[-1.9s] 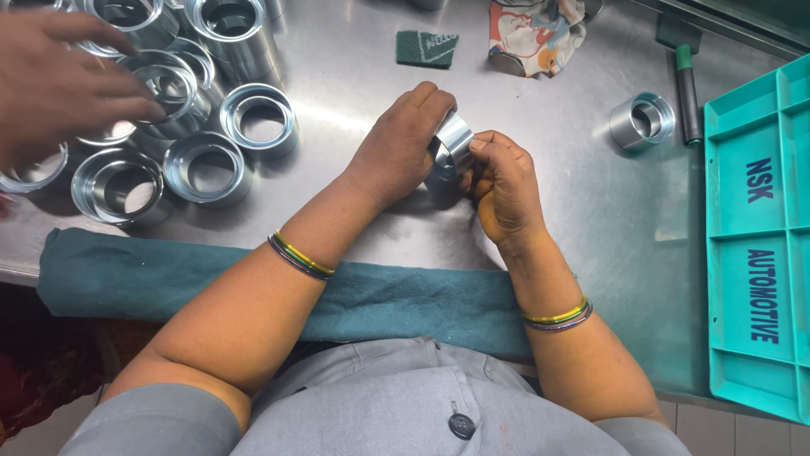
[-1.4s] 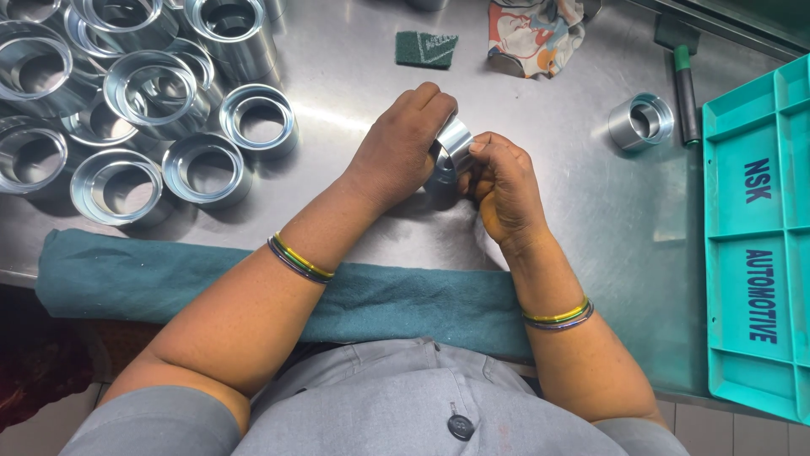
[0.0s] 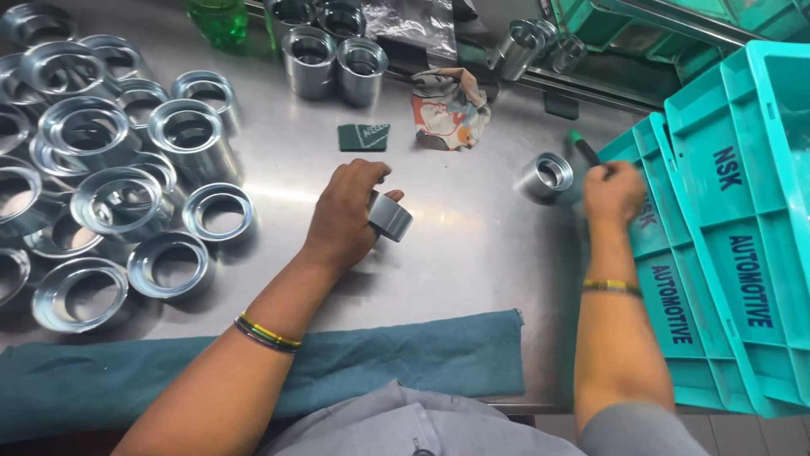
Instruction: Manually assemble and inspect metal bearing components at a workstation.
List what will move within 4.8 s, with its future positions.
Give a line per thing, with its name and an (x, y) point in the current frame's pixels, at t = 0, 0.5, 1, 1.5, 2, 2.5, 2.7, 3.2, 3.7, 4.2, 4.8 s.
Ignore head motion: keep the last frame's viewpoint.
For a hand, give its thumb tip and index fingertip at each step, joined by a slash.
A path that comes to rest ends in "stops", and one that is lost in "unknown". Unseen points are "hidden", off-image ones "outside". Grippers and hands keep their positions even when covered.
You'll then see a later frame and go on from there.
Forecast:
black marker with green cap: (591, 156) (459, 178) (525, 165) (466, 194) (460, 203) (471, 218) (468, 222) (468, 223) (474, 221) (475, 219) (490, 209)
steel bearing ring: (389, 217) (398, 227) (386, 206) (383, 207) (384, 210) (377, 196) (376, 196) (378, 198) (377, 197) (377, 196) (385, 204)
left hand: (398, 194)/(384, 177) (414, 206)/(419, 191) (382, 207)/(397, 176) (381, 195)/(382, 165) (383, 193)/(387, 170) (380, 170)/(379, 155) (379, 170)/(377, 154) (381, 170)/(379, 154) (381, 171)/(379, 154) (380, 169)/(379, 154) (390, 177)/(390, 160)
right hand: (594, 171)/(602, 166) (456, 175)/(450, 176) (554, 159)/(540, 161) (434, 198)/(439, 185) (422, 205)/(433, 189) (437, 206)/(445, 190) (426, 211)/(438, 196) (423, 211)/(433, 197) (430, 208)/(439, 195) (434, 208)/(441, 197) (448, 196)/(453, 185)

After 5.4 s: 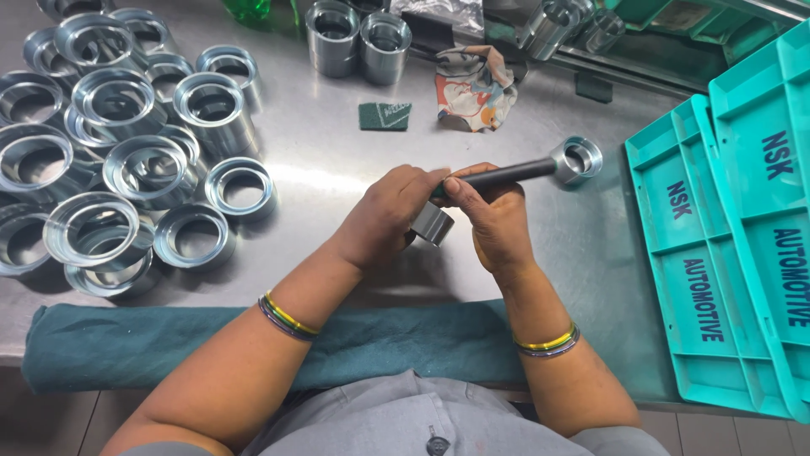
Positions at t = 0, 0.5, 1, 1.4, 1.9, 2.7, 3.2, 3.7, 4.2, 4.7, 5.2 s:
black marker with green cap: (499, 177) (465, 173) (465, 173) (465, 173) (445, 192) (433, 150) (441, 130) stops
steel bearing ring: (430, 224) (401, 202) (584, 44) (573, 49) hidden hidden hidden hidden hidden hidden hidden
steel bearing ring: (239, 189) (239, 189) (239, 189) (239, 189) (239, 188) (452, 141) (425, 178) (434, 178) (436, 172) (423, 193) (584, 190)
steel bearing ring: (210, 105) (210, 105) (210, 105) (210, 105) (210, 105) (210, 105) (210, 105) (210, 105) (210, 105) (210, 105) (281, 97)
left hand: (420, 211)/(445, 165) (406, 176)/(397, 117) (427, 192)/(412, 132) (420, 189)/(412, 151) (439, 189)/(432, 158) (408, 152)/(396, 124) (423, 212)/(431, 171) (424, 214)/(434, 164) (426, 208)/(436, 163) (355, 131)/(340, 132) (321, 114)/(292, 102)
right hand: (454, 182)/(453, 180) (421, 243)/(419, 205) (574, 68)/(586, 52) (568, 73)/(586, 44) (307, 212)/(269, 182) (452, 179)/(459, 163) (436, 169)/(437, 143) (445, 155)/(425, 148) (456, 145)/(433, 139) (427, 211)/(427, 214) (502, 155)/(509, 143)

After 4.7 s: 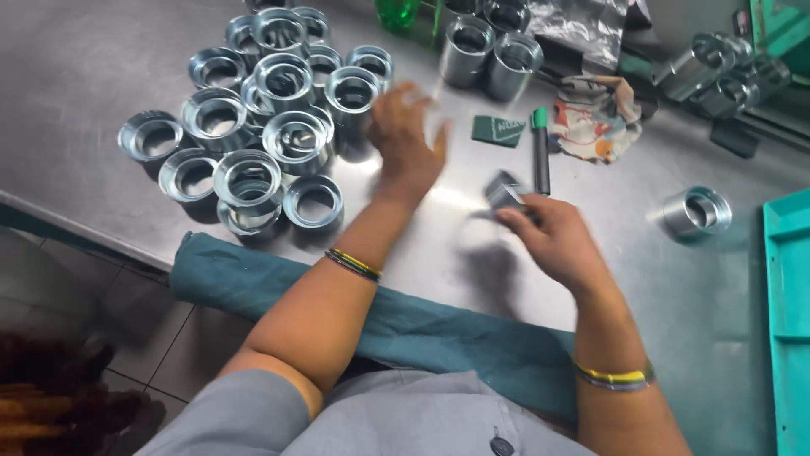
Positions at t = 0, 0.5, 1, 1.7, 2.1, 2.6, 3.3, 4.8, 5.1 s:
steel bearing ring: (506, 194) (694, 234) stops
steel bearing ring: (353, 94) (395, 72) (520, 197) (536, 197) (521, 189) (599, 165) (638, 170) (723, 168) (723, 168)
steel bearing ring: (354, 129) (354, 129) (354, 129) (354, 129) (354, 129) (329, 92) (398, 144) (523, 175) (525, 168)
left hand: (450, 122)/(433, 121) (423, 99)/(398, 83) (507, 217)/(523, 173) (508, 222)/(531, 172) (511, 211)/(515, 185) (384, 106)/(340, 71) (425, 160)/(402, 158) (499, 215)/(519, 167) (511, 198)/(521, 169)
right hand: (506, 213)/(504, 217) (598, 172)/(609, 160) (520, 177)/(514, 163) (546, 189)/(528, 166) (541, 177)/(526, 165) (568, 177)/(575, 178) (641, 172)/(621, 177) (533, 170)/(524, 155) (546, 162)/(520, 148)

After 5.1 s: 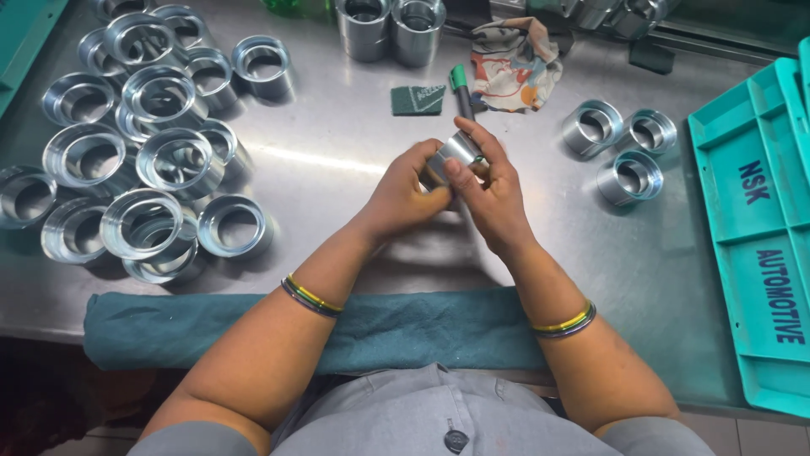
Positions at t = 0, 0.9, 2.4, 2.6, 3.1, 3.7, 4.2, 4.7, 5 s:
steel bearing ring: (456, 157) (556, 172) (624, 163) stops
steel bearing ring: (263, 67) (284, 103) (459, 165) (440, 165) (515, 127) (573, 121) (578, 113) stops
steel bearing ring: hidden hidden (307, 122) (307, 122) (315, 131) (413, 140) (447, 159) stops
left hand: (456, 186)/(460, 155) (343, 132)/(313, 98) (452, 202)/(459, 147) (456, 190)/(456, 157) (372, 135)/(328, 119) (419, 167)/(420, 140) (444, 202)/(454, 149) (445, 197)/(456, 146) (448, 194)/(451, 155)
right hand: (480, 145)/(455, 135) (549, 159)/(558, 147) (477, 150)/(459, 129) (470, 154)/(456, 141) (496, 147)/(513, 141) (546, 124)/(554, 114) (461, 138)/(448, 128) (470, 141)/(443, 131) (463, 151)/(453, 131)

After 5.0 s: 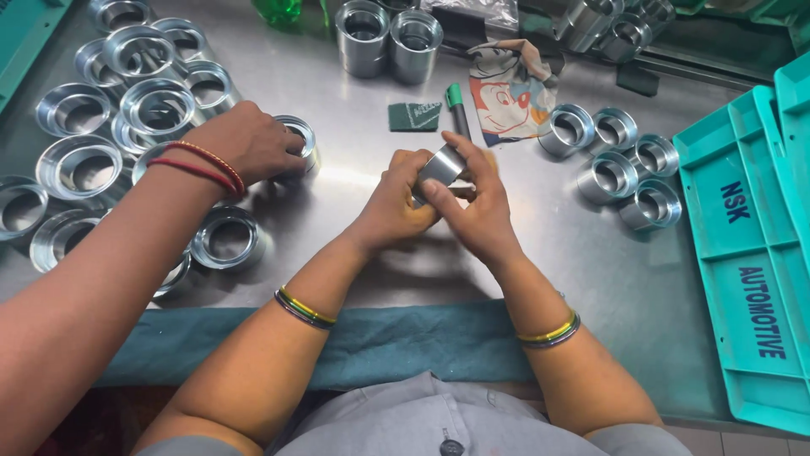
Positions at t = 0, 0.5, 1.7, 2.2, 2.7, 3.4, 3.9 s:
steel bearing ring: (439, 171) (427, 158) (579, 181) stops
steel bearing ring: (292, 144) (292, 144) (438, 176) (449, 178) (424, 159) (444, 181) (618, 214)
steel bearing ring: hidden hidden hidden (303, 143) (303, 143) (303, 143) (346, 154)
left hand: (440, 205)/(443, 166) (392, 132)/(418, 146) (430, 205)/(429, 162) (444, 210)/(450, 161) (407, 152)/(411, 151) (398, 127)/(462, 160) (375, 167)/(352, 159)
right hand: (455, 163)/(444, 142) (429, 159)/(444, 140) (433, 171)/(443, 141) (469, 170)/(450, 153) (464, 157)/(436, 169) (434, 226)/(429, 188) (570, 186)/(575, 163)

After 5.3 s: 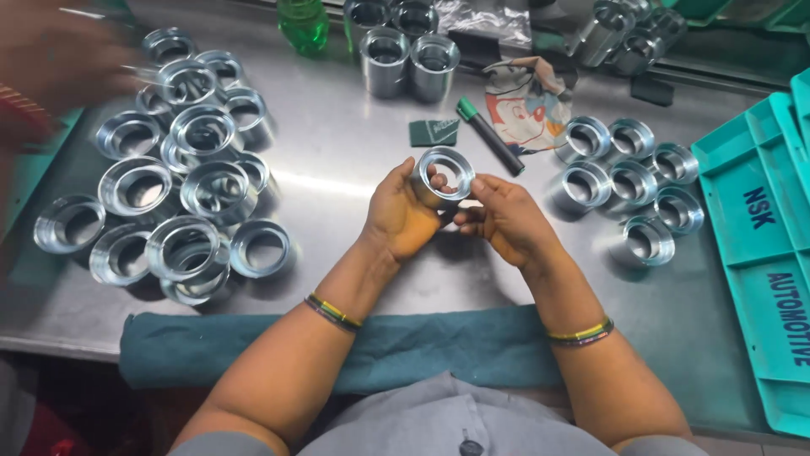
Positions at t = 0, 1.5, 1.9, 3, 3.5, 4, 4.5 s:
steel bearing ring: (444, 177) (597, 232) stops
steel bearing ring: hidden (472, 188) (473, 182) (445, 183) (669, 165) (665, 173) (665, 173)
steel bearing ring: hidden (374, 155) (374, 155) (374, 155) (388, 181) (475, 199) (477, 189)
left hand: (424, 168)/(434, 170) (461, 222)/(466, 177) (461, 219)/(461, 168) (393, 139)/(449, 161) (405, 198)/(389, 182) (455, 230)/(458, 181) (456, 227)/(460, 182)
right hand: (479, 175)/(460, 179) (476, 169)/(457, 174) (474, 178)/(465, 158) (437, 220)/(430, 178) (616, 179)/(632, 148) (471, 179)/(457, 171) (476, 175)/(456, 163)

